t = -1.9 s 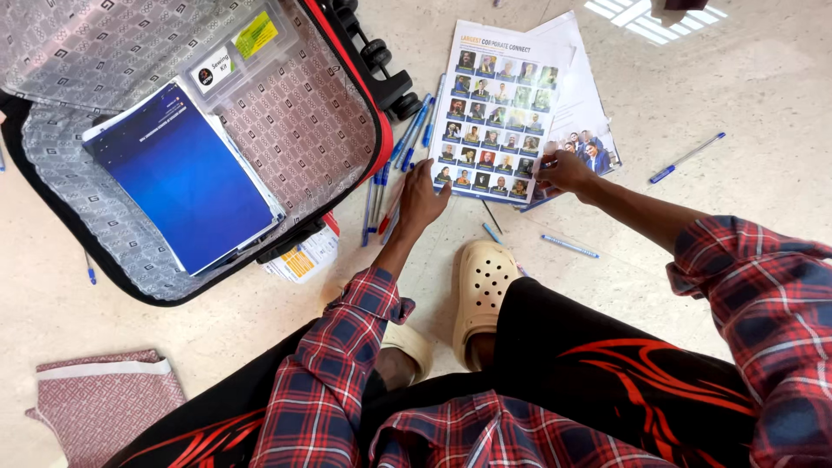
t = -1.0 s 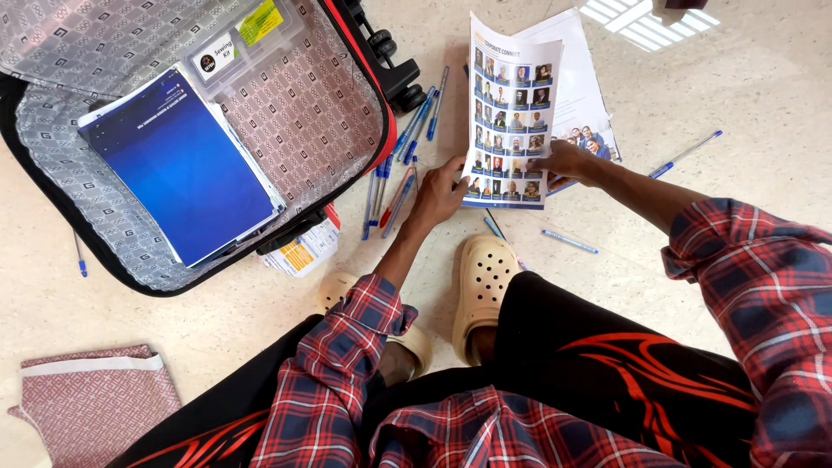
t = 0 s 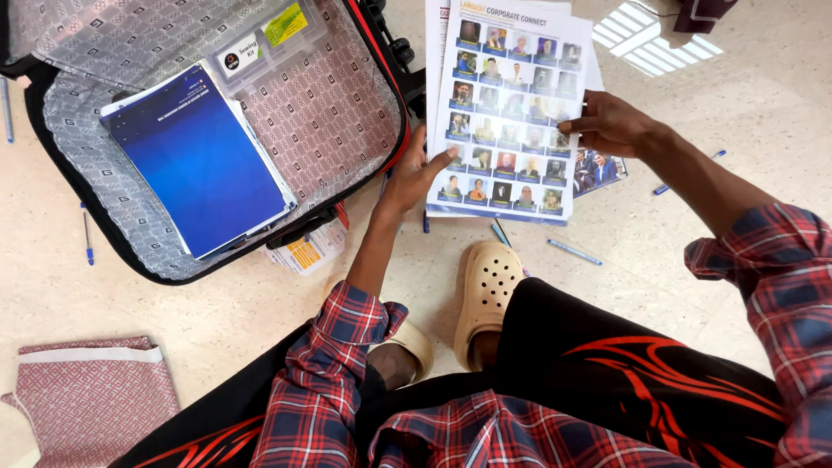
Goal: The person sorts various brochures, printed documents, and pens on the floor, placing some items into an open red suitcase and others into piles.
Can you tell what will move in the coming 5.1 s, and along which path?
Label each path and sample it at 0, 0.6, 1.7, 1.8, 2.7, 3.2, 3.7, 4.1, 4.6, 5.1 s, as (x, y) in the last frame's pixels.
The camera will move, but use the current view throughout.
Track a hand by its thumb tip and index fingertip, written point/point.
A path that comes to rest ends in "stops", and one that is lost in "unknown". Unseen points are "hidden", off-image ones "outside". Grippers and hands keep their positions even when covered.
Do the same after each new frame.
Corporate Connect portrait brochures: (510, 114) (535, 107) (542, 120) (549, 120) (471, 85) (217, 108) (192, 148) (196, 151) (195, 149) (154, 154)
left hand: (451, 155)/(446, 124) (451, 153)/(448, 134) (469, 152)/(471, 138) (473, 157)/(474, 140) (378, 51)/(371, 33) (133, 149)/(105, 124) (155, 186)/(105, 174) (202, 209)/(159, 177) (207, 216)/(163, 180) (213, 176)/(174, 141)
right hand: (560, 126)/(549, 109) (566, 126)/(556, 109) (580, 114)/(572, 107) (583, 112)/(574, 107) (529, 115)/(526, 44) (231, 119)/(221, 104) (216, 169)/(210, 138) (233, 173)/(233, 144) (250, 185)/(246, 153) (235, 139)/(222, 115)

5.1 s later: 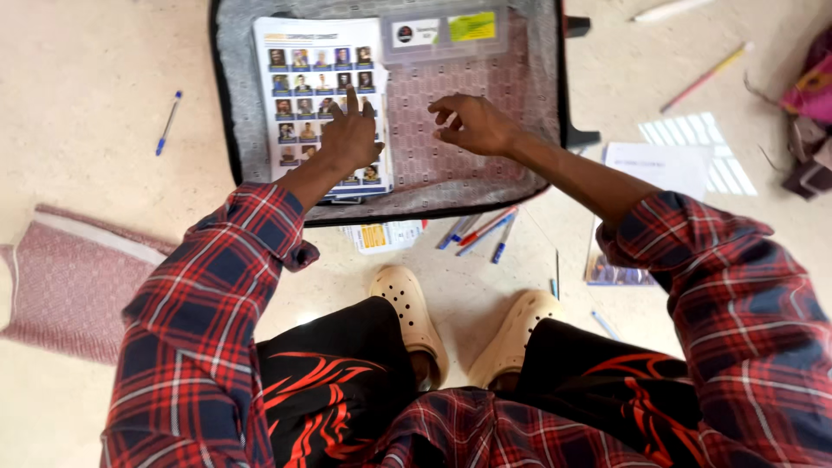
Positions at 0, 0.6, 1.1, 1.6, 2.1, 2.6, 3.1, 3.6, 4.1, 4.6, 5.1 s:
Corporate Connect portrait brochures: (322, 104) (363, 108) stops
Why Choose Lexicon sheet: (650, 182) (650, 182) (643, 219) (637, 216) (646, 223) (652, 229) (674, 242) (711, 245) (659, 225) (649, 221) (634, 226)
left hand: (381, 152)/(365, 106) (571, 266)/(577, 244) (589, 262)/(586, 234) (576, 233)/(570, 213) (606, 229)/(597, 224) (596, 221)/(575, 225) (571, 226)/(570, 210) (577, 237)/(573, 207) (584, 247)/(584, 213) (582, 246)/(585, 217) (581, 238)/(573, 216)
right hand: (441, 136)/(437, 111) (677, 241)/(684, 232) (655, 272)/(684, 266) (635, 272)/(652, 269) (635, 275)/(652, 269) (652, 277)/(653, 277) (689, 287)/(694, 281) (715, 290)/(721, 286) (660, 281)/(667, 272) (648, 269)/(657, 267) (640, 264)/(655, 264)

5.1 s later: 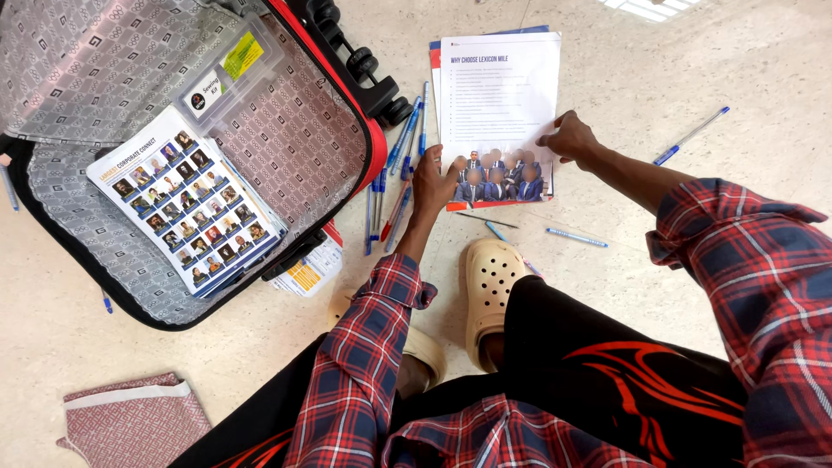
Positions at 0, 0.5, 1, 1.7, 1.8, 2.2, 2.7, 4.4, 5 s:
Why Choose Lexicon sheet: (498, 117) (494, 116) (494, 118) (496, 117) (495, 113) (508, 88) (535, 110) (250, 140) (188, 202)
red-bordered brochure: (437, 78) (497, 205) (498, 210) (496, 232) (496, 237) (513, 218) (554, 171) (183, 363) (91, 383)
left hand: (457, 164)/(440, 146) (457, 164)/(438, 147) (455, 163)/(437, 149) (455, 160)/(435, 148) (454, 156)/(431, 144) (450, 134)/(445, 116) (455, 134)/(454, 125) (159, 163)/(148, 168) (167, 247)/(134, 244)
right hand: (540, 142)/(560, 128) (541, 145)/(559, 119) (540, 138)/(558, 127) (538, 136)/(538, 120) (537, 133)/(535, 114) (559, 121)/(545, 108) (565, 119)/(560, 105) (276, 158)/(261, 123) (215, 206)/(202, 180)

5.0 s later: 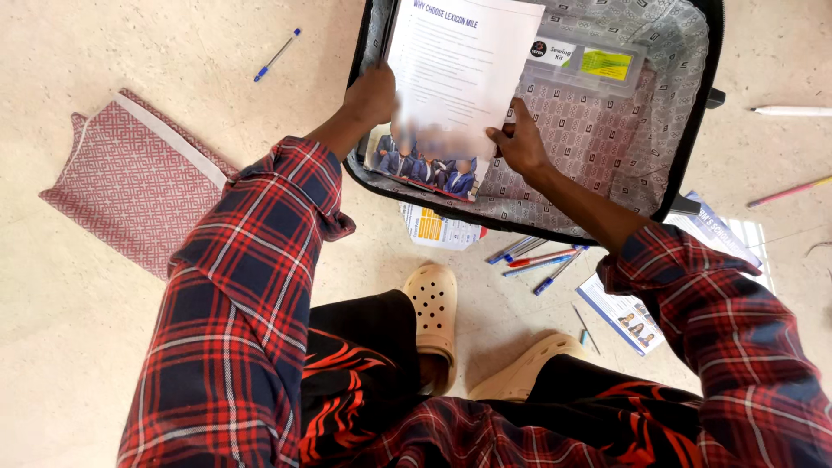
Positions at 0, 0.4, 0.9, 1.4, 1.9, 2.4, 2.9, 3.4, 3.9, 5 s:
Why Choose Lexicon sheet: (451, 94) (435, 100) (435, 92) (403, 69) stops
AIBM's Scholarships flyer: (643, 292) (643, 292) (643, 292) (643, 292) (643, 292) (667, 276) (657, 276) (695, 284) (753, 316) (506, 47)
left hand: (399, 99)/(381, 67) (403, 136)/(393, 77) (409, 157)/(408, 106) (547, 189)/(566, 176) (609, 301)/(615, 274) (603, 287)/(597, 259) (600, 286)/(594, 262) (611, 293)/(604, 268) (691, 312)/(696, 288) (440, 46)/(430, 26)
right hand: (490, 130)/(503, 105) (474, 139)/(502, 104) (487, 160)/(500, 115) (695, 174)/(704, 153) (676, 330)/(696, 321) (665, 342)/(676, 337) (661, 330)/(660, 334) (717, 338)/(717, 325) (741, 379)/(736, 359) (523, 117)/(531, 97)

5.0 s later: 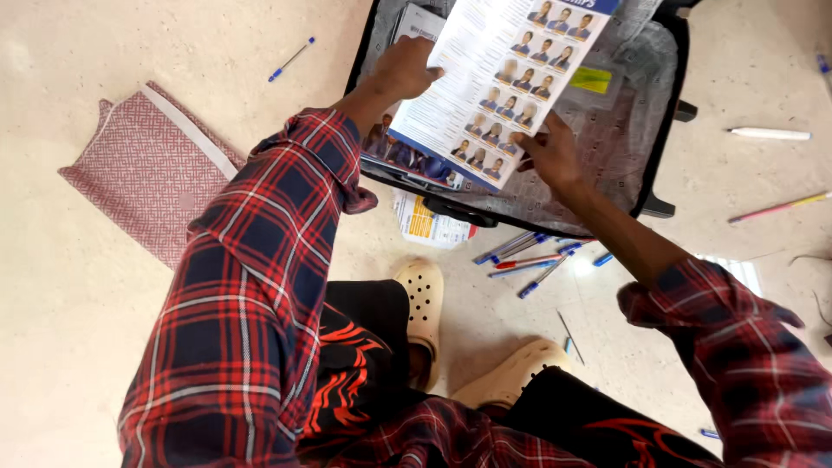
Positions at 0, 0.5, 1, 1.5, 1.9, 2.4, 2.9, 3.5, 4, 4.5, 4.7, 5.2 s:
AIBM's Scholarships flyer: (501, 75) (430, 88) (424, 88) (427, 89) (439, 92) (514, 116) stops
thin dark pen refill: (571, 337) (571, 337) (571, 337) (571, 337) (571, 337) (571, 337) (562, 333) (565, 303) (571, 277) hidden hidden hidden
teal and pink pen: (567, 344) (567, 344) (567, 344) (567, 344) (567, 344) (567, 344) (567, 344) (588, 339) (592, 293) (622, 279) (653, 281) (749, 317)
light blue pen: (608, 416) (608, 416) (608, 416) (608, 416) (608, 416) (608, 416) (608, 416) (608, 416) (608, 416) (614, 392) (620, 371) (684, 317)
left hand: (442, 73)/(434, 55) (392, 129)/(389, 79) (399, 143)/(415, 103) (400, 148)/(414, 107) (442, 139)/(450, 111) (556, 302)/(558, 293) (571, 316)/(581, 314) (566, 303)/(564, 301) (568, 285)/(573, 276) (566, 290)/(570, 280) (567, 295)/(573, 283) (566, 281)/(575, 270)
right hand: (515, 136)/(522, 119) (471, 136)/(497, 115) (449, 163)/(475, 120) (469, 163)/(476, 130) (551, 165)/(551, 145) (687, 276)/(685, 265) (580, 363)/(584, 362) (593, 315)/(600, 319) (617, 294)/(616, 297) (592, 407)/(608, 410) (589, 385)/(586, 374) (588, 301)/(589, 315)

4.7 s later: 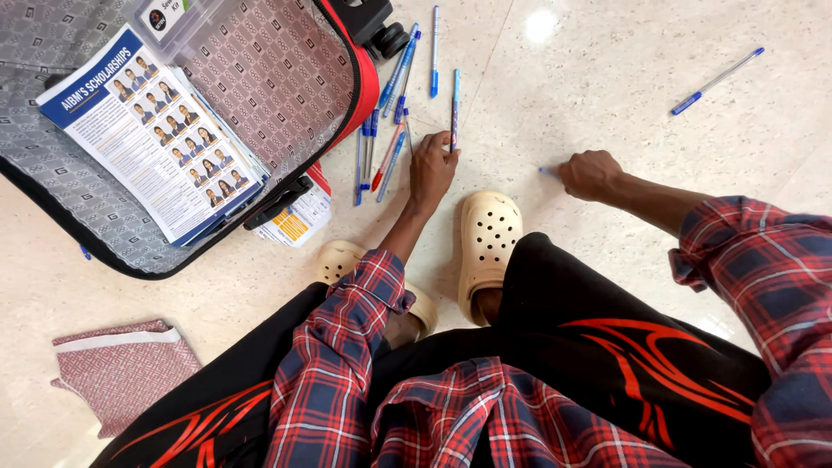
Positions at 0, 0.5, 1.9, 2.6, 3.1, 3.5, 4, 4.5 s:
teal and pink pen: (455, 112) (474, 146) (474, 146) (499, 132) (488, 132) stops
light blue pen: (553, 172) (481, 147) (481, 147) (502, 148) (494, 148) stops
clear pen with blue cap: (718, 81) (718, 81) (508, 144) (506, 143) (504, 141) (498, 146) stops
clear ballpoint with dark blue cap: (408, 126) (408, 126) (408, 126) (408, 126) (408, 126) (408, 126) (432, 164) (467, 165)
translucent blue pen: (390, 166) (390, 166) (390, 166) (390, 166) (390, 166) (390, 166) (426, 163) (424, 154)
left hand: (457, 153)/(449, 138) (445, 141)/(441, 122) (422, 150)/(417, 148) (494, 158)/(489, 139) (481, 153)/(479, 138) (411, 158)/(408, 156) (416, 184)/(413, 178) (426, 170)/(426, 162)
right hand: (566, 180)/(558, 172) (483, 130)/(498, 138) (505, 157)/(513, 148) (507, 164)/(510, 143) (506, 164)/(509, 144) (500, 156)/(504, 153) (439, 212)/(436, 188) (454, 214)/(450, 199)

